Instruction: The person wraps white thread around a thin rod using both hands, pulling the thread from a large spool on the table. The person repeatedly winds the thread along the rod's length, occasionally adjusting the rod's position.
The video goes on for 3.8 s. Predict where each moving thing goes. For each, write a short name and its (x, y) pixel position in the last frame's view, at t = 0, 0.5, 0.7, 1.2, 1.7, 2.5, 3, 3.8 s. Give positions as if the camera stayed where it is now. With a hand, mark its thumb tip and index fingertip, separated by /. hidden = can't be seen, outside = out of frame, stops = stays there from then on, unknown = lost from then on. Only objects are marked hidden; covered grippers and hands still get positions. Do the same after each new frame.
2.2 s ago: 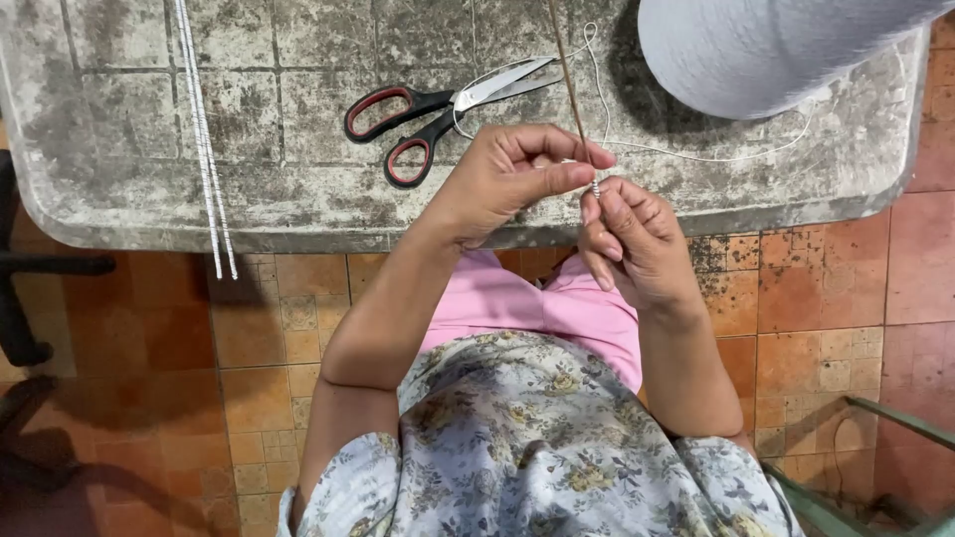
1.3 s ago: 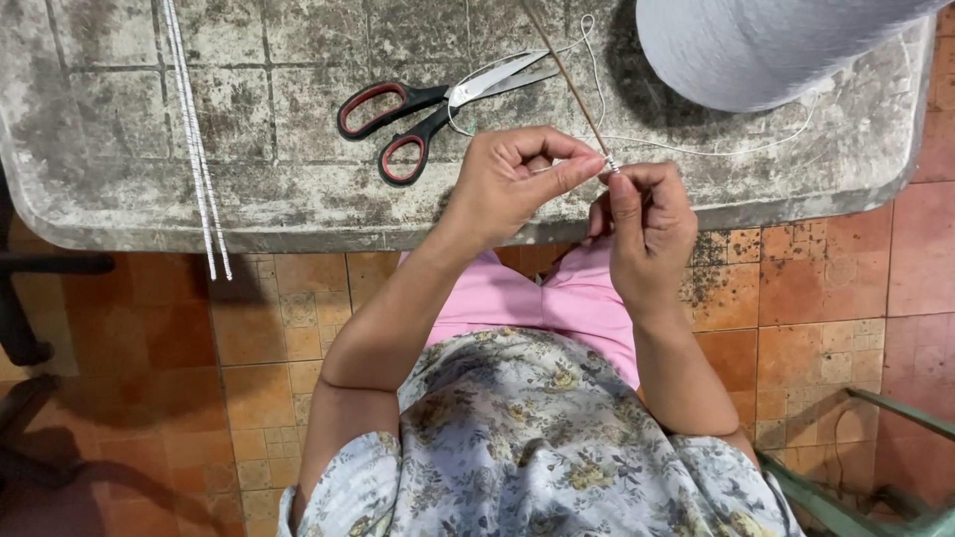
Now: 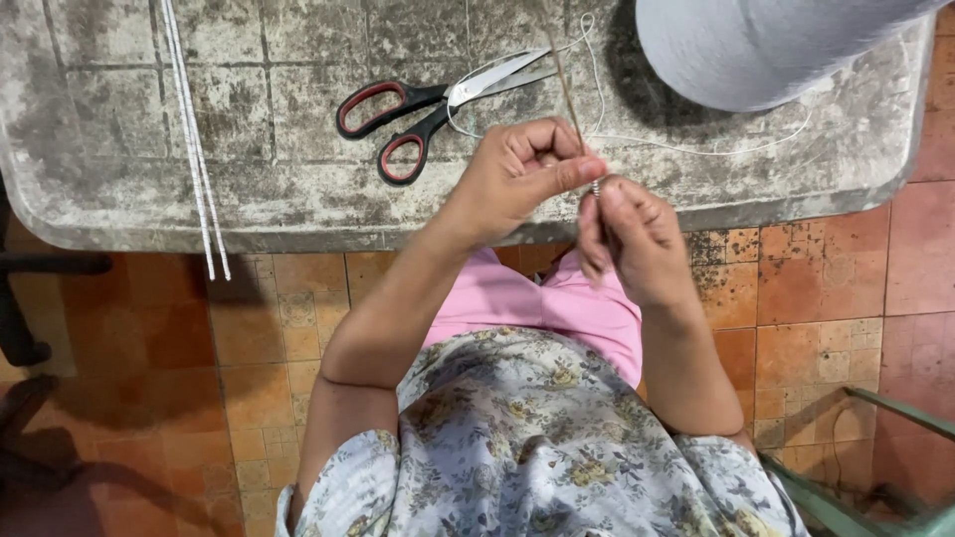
thin brown rod: (573, 113) (656, 161) (741, 145) (606, 81) (583, 101) (566, 114) (573, 77) (586, 113)
white thread: (668, 146) (710, 149) (702, 149) (709, 146) (683, 147) (683, 143) (700, 145) (688, 145)
left hand: (595, 172)/(581, 176) (656, 184)/(629, 179) (666, 217)/(643, 211) (632, 161)/(636, 147) (608, 168)/(603, 157) (605, 162)/(589, 160) (614, 159)/(604, 152) (617, 142)/(612, 137)
right hand: (613, 193)/(588, 228) (608, 198)/(610, 203) (597, 216)/(601, 221) (623, 181)/(622, 185) (623, 171)/(604, 204) (600, 180)/(596, 188) (617, 175)/(592, 191) (609, 175)/(608, 179)

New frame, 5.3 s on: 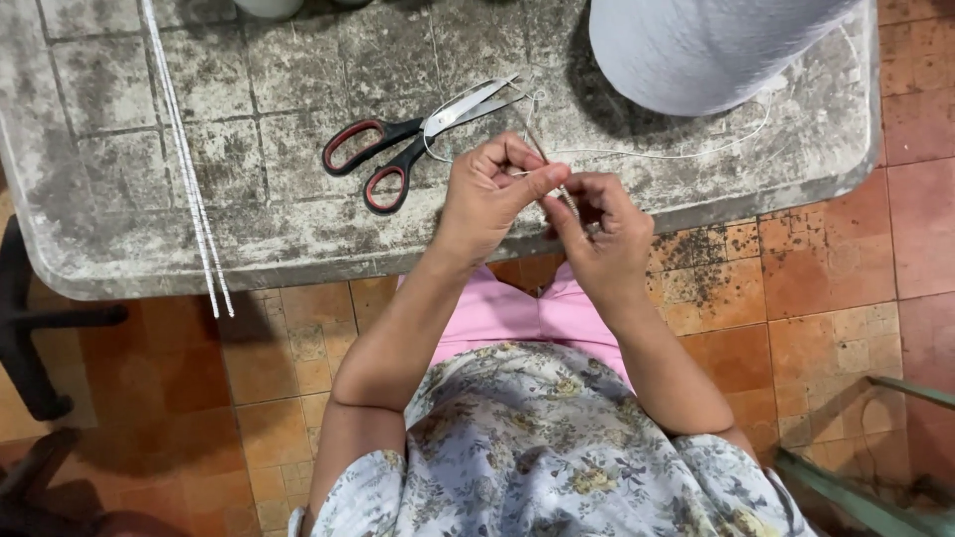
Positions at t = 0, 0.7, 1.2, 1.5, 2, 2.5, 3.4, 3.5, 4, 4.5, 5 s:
thin brown rod: (534, 140) (538, 110) (539, 122) (532, 130) (522, 130) (530, 126) (559, 134) (556, 124) (538, 118) stops
white thread: (634, 154) (643, 154) (642, 153) (638, 155) (635, 157) (637, 154) (657, 148) (659, 147) (644, 148) stops
left hand: (567, 166)/(548, 159) (568, 157)/(568, 158) (562, 170)/(555, 163) (558, 175)/(550, 166) (552, 170)/(540, 170) (556, 163)/(561, 147) (589, 167)/(576, 166) (593, 164)/(584, 165) (566, 162)/(559, 156) (567, 164)/(561, 160) (567, 161)/(575, 166)
right hand: (539, 197)/(552, 192) (576, 186)/(566, 196) (549, 201)/(556, 186) (569, 191)/(549, 203) (556, 200)/(551, 202) (574, 188)/(549, 204) (584, 201)/(575, 208) (593, 194)/(580, 206) (588, 189)/(580, 202) (569, 195)/(566, 206) (578, 193)/(560, 210)

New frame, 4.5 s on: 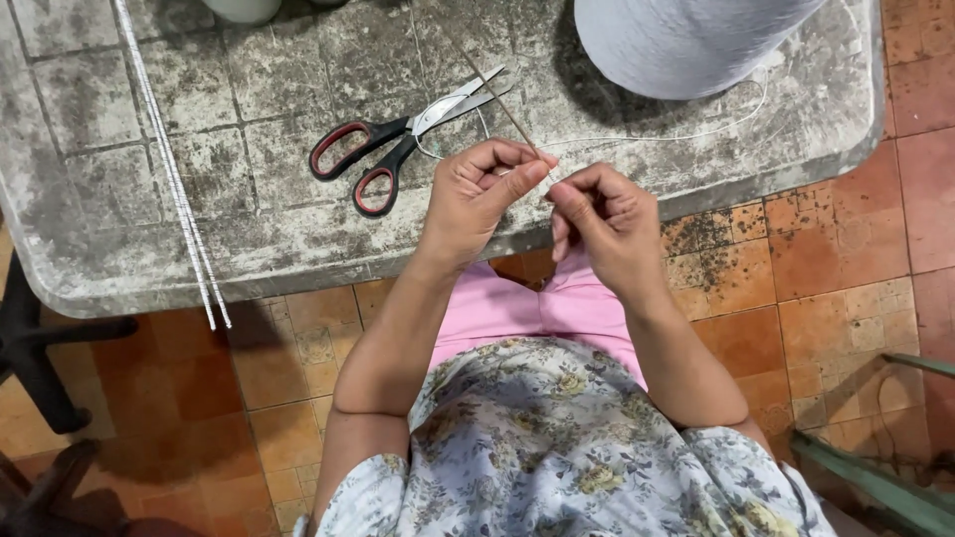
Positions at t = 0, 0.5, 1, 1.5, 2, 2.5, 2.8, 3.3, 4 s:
thin brown rod: (510, 118) (511, 115) (523, 121) (511, 112) (478, 109) (453, 145) (462, 148) (511, 147) (505, 130)
white thread: (627, 139) (628, 141) (626, 141) (625, 139) (646, 138) (638, 141) (637, 141) (639, 140) (630, 140)
left hand: (551, 161)/(546, 157) (550, 158)/(560, 162) (545, 153)/(551, 148) (551, 163)/(543, 154) (562, 172)/(558, 174) (554, 164)/(552, 170) (538, 158)/(533, 163) (551, 170)/(550, 175) (536, 195)/(548, 200)
right hand: (555, 192)/(553, 203) (565, 189)/(548, 208) (568, 182)/(554, 200) (558, 191)/(550, 191) (561, 164)/(566, 161) (554, 177)/(554, 187) (553, 185)/(549, 198) (560, 180)/(565, 194) (579, 167)/(569, 161)

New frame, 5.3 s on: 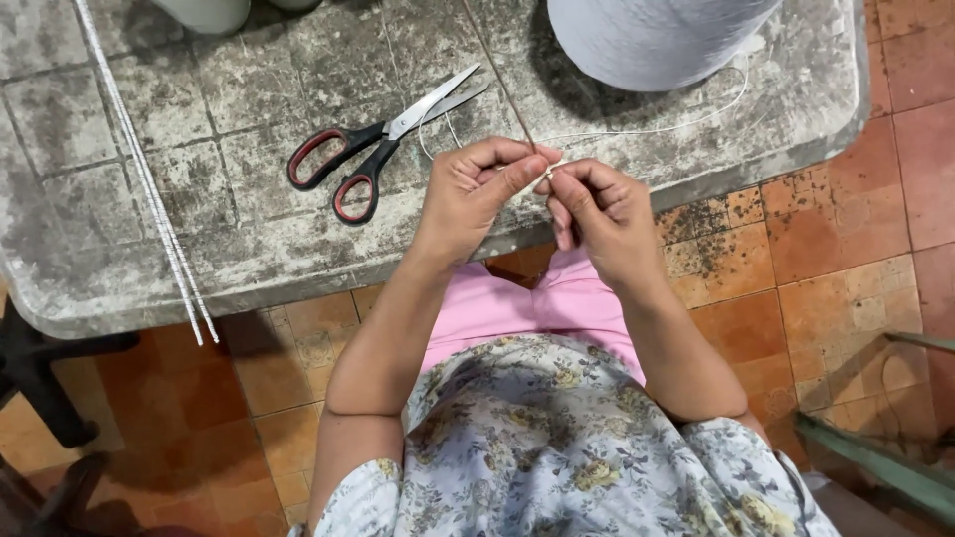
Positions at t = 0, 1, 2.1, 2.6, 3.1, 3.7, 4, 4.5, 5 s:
thin brown rod: (515, 109) (519, 125) (498, 123) (489, 123) (494, 124) (489, 121) (480, 123) (488, 103) (497, 120)
left hand: (549, 156)/(549, 150) (537, 157)/(546, 136) (532, 165)/(530, 159) (528, 158)/(522, 155) (528, 165)/(527, 158) (528, 161)/(526, 155) (525, 157)/(521, 157) (519, 152)/(524, 126) (535, 157)/(529, 142)
right hand: (562, 174)/(547, 185) (559, 177)/(544, 189) (548, 181)/(539, 186) (539, 186)/(546, 183) (553, 186)/(539, 213) (544, 174)/(537, 185) (539, 180)/(529, 193) (548, 172)/(534, 194) (542, 166)/(549, 161)

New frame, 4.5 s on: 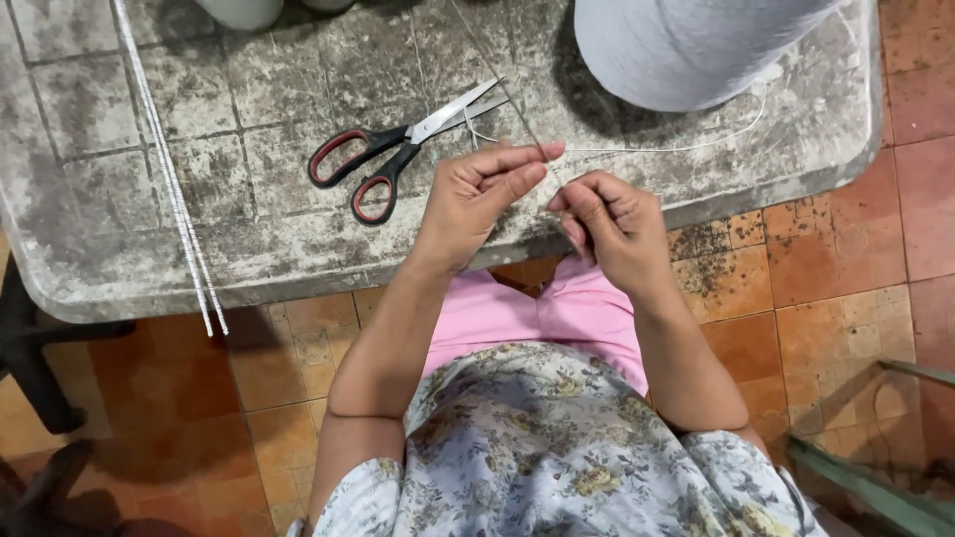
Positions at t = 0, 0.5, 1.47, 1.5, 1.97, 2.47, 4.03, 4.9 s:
thin brown rod: (519, 115) (526, 132) (519, 149) (504, 138) (524, 133) (607, 146) (928, 199) (936, 153)
white thread: (634, 149) (638, 151) (624, 154) (622, 154) (617, 149) (577, 187) (707, 192) (573, 199)
left hand: (548, 164)/(553, 140) (560, 171)/(555, 156) (556, 178)/(546, 173) (556, 178)/(546, 174) (553, 179)/(548, 173) (566, 207)/(566, 206) (527, 192)/(571, 131) (488, 4)/(502, 47)
right hand: (572, 185)/(556, 206) (567, 179)/(574, 175) (550, 199)/(562, 192) (552, 194)/(563, 193) (573, 185)/(556, 205) (622, 177)/(622, 171) (888, 244)/(869, 265) (865, 261)/(852, 264)

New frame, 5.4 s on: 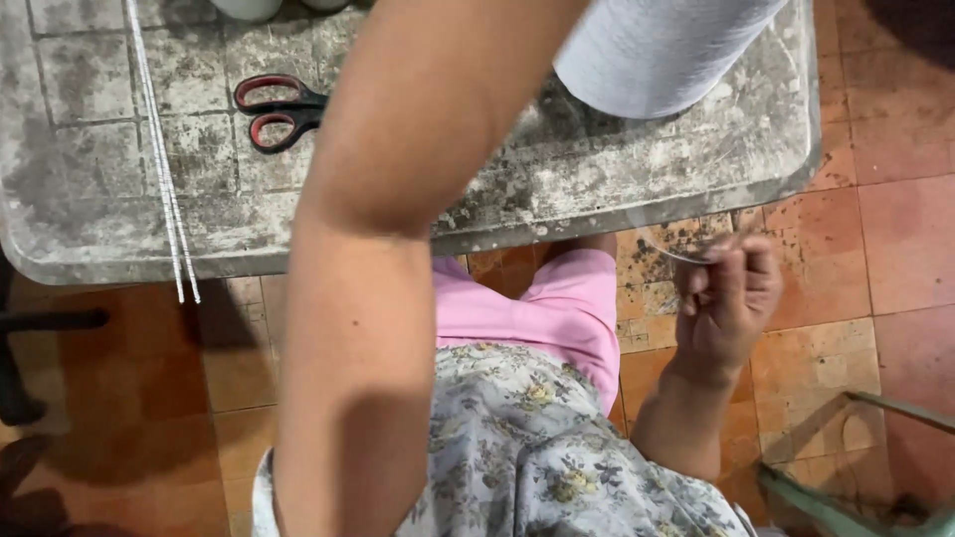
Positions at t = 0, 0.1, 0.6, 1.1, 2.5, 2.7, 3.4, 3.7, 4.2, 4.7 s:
thin brown rod: (768, 209) (842, 176) (658, 131) (486, 88) (536, 133) (529, 119) (519, 125) (522, 114) stops
white thread: (660, 248) (671, 239) (420, 218) (373, 152) (402, 165) stops
right hand: (733, 250)/(726, 254) (752, 261)/(743, 264) (645, 267)/(634, 274) (532, 144)/(534, 150) (557, 174)/(555, 187) (569, 170)/(559, 195) (545, 168)/(553, 171) (539, 174)/(555, 162) (558, 163)/(551, 172) (559, 160)/(547, 179)

